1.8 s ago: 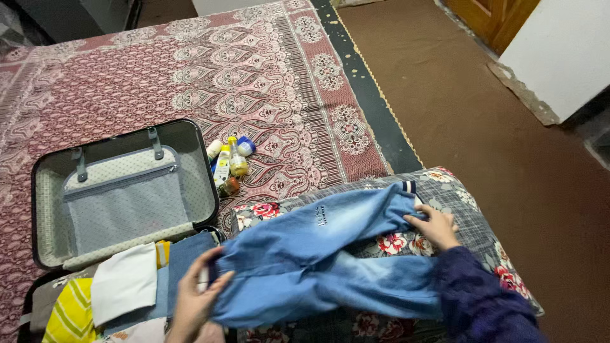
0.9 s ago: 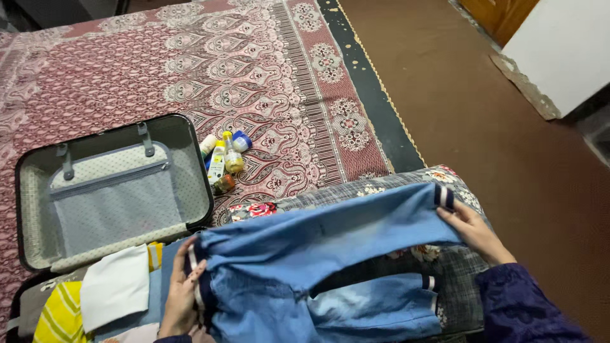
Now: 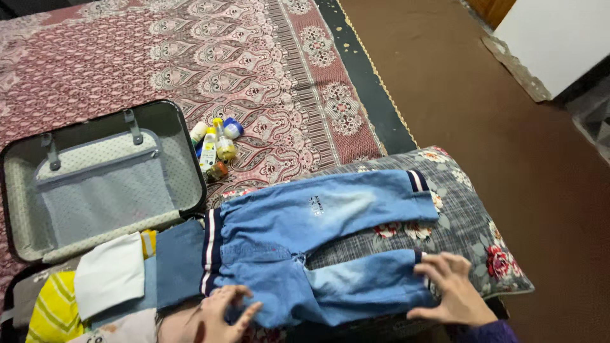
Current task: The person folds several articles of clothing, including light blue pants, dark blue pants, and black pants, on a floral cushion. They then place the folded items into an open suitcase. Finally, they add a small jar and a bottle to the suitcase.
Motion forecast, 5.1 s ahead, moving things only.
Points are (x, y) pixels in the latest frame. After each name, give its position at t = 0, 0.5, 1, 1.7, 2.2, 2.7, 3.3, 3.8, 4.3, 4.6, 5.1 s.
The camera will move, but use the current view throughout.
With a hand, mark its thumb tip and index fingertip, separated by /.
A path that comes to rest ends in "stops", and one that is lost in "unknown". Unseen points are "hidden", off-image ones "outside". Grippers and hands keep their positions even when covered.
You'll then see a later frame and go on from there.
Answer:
light blue pants with striped cuffs: (305, 240) (327, 263) (323, 247) (319, 252) (311, 249) (323, 213) (323, 205) (345, 260) (341, 268) (340, 263) (339, 271)
left hand: (262, 303)/(250, 290) (254, 296)/(252, 286) (237, 305)/(215, 288) (230, 307)/(200, 296) (222, 308)/(211, 285) (218, 205)/(200, 195) (255, 251)/(257, 217) (255, 300)/(259, 286) (335, 315)/(344, 300) (331, 296)/(333, 280) (282, 293)/(258, 265)
right hand: (412, 314)/(417, 271) (465, 255)/(457, 249) (427, 288)/(455, 276) (421, 317)/(419, 280) (465, 260)/(460, 250) (405, 166)/(411, 162) (412, 218)/(397, 191) (463, 272)/(430, 237) (398, 287)/(386, 272) (385, 290)/(376, 267) (414, 247)/(424, 217)

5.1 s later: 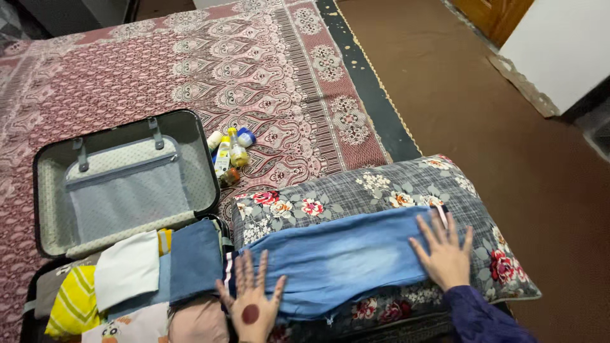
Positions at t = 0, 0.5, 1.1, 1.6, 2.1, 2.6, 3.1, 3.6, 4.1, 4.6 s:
light blue pants with striped cuffs: (338, 262) (341, 259) (319, 266) (314, 260) (317, 255) (317, 251) (325, 253) (327, 248) (323, 249) (335, 241)
left hand: (283, 280)/(261, 251) (340, 273)/(326, 242) (373, 266)/(369, 245) (369, 229)/(367, 219) (378, 238)/(389, 225) (368, 218)/(361, 204) (397, 251)/(391, 224) (338, 237)/(315, 217) (351, 264)/(344, 238) (315, 232)/(314, 219)
right hand: (413, 244)/(422, 214) (431, 238)/(451, 232) (423, 254)/(442, 242) (379, 291)/(380, 255) (394, 271)/(395, 253) (405, 280)/(396, 260) (405, 250)/(412, 237) (346, 289)/(346, 264) (377, 263)/(387, 250) (348, 267)/(354, 249)

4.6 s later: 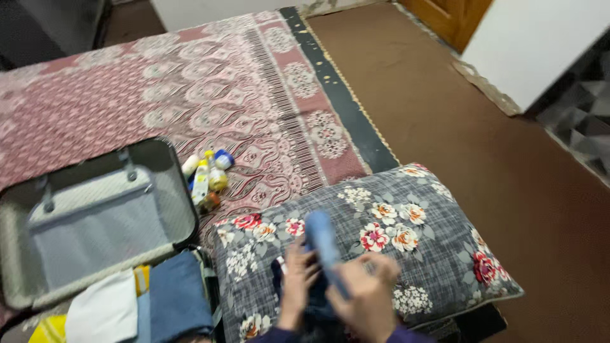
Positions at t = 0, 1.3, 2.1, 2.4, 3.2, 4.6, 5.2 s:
light blue pants with striped cuffs: (319, 262) (301, 276) (311, 259) (315, 260) (314, 265) outside outside
left hand: (298, 253)/(297, 239) (291, 255)/(281, 235) (282, 265)/(252, 246) (307, 256)/(296, 231) (288, 266)/(284, 264) outside outside
right hand: (332, 289)/(338, 270) (315, 323)/(317, 281) (343, 243)/(348, 219) (315, 258)/(318, 231) (336, 261)/(349, 262) outside/(25, 314) outside

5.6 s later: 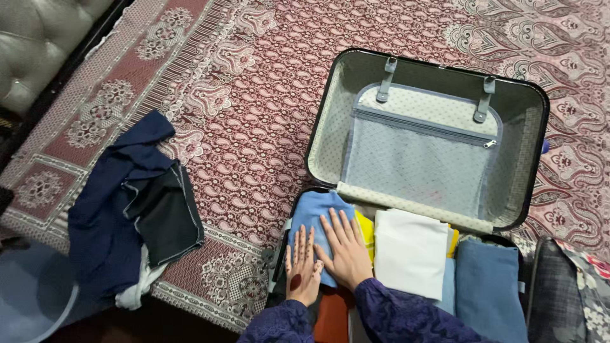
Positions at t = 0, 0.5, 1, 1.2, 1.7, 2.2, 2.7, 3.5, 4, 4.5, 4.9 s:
dark navy pants: (110, 205) (110, 205) (110, 205) (110, 205) (110, 205) (110, 205) (111, 180) outside (31, 196) (231, 295) outside
left hand: (320, 263)/(309, 230) (328, 258)/(308, 225) (341, 260)/(310, 225) (336, 264)/(306, 235) (199, 294)/(179, 279) (113, 308)/(72, 293) (65, 257)/(26, 243) outside outside outside unknown
right hand: (317, 246)/(325, 215) (316, 229)/(319, 204) (321, 220)/(320, 197) (318, 218)/(317, 196) (192, 254)/(190, 238) (130, 300)/(125, 279) (69, 254)/(77, 225) outside outside outside outside

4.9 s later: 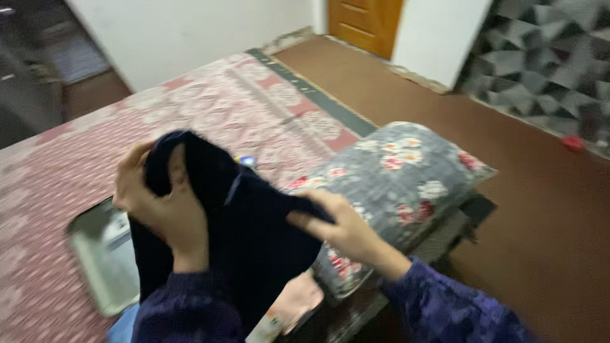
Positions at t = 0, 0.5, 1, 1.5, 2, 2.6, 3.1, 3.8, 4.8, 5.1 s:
dark navy pants: (234, 238) (374, 172) (400, 153) (387, 169) (384, 178) (383, 182) (388, 184) (393, 180) (386, 171) (395, 205)
left hand: (180, 143)/(156, 144) (374, 98)/(363, 93) (405, 90)/(397, 85) (385, 183)/(375, 176) (333, 227)/(318, 225) (325, 214)/(318, 210) (357, 264)/(352, 240) (332, 196)/(313, 180) (306, 172)/(306, 155) (335, 248)/(336, 240)
right hand: (294, 221)/(292, 203) (425, 136)/(426, 131) (444, 123)/(447, 124) (431, 165)/(420, 150) (444, 161)/(434, 156) (386, 153)/(382, 145) (440, 176)/(427, 166) (390, 165)/(382, 156) (417, 119)/(413, 110) (464, 171)/(454, 165)

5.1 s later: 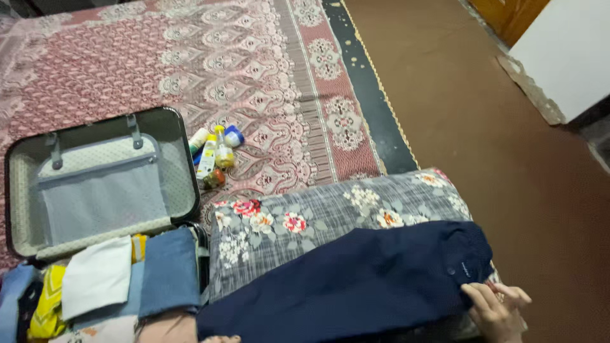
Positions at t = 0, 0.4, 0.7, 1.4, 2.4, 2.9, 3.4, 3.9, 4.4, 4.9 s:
dark navy pants: (357, 283) (365, 289) (362, 276) (348, 246) (345, 254) (327, 258) (316, 259) (289, 264) (281, 271) (322, 260)
left hand: (230, 323)/(233, 318) outside/(253, 332) outside/(225, 327) (200, 288)/(204, 269) (321, 268)/(304, 237) (369, 253)/(360, 228) (377, 264)/(380, 248) (317, 257)/(320, 245) (298, 284)/(298, 263) (320, 273)/(322, 255)
right hand: (470, 299)/(462, 284) (461, 318)/(455, 290) (497, 268)/(484, 259) (466, 253)/(451, 253) (452, 256)/(477, 237) (414, 260)/(427, 249) (396, 279)/(410, 252) (333, 300)/(344, 271) (333, 285)/(348, 273) (324, 293)/(334, 285)

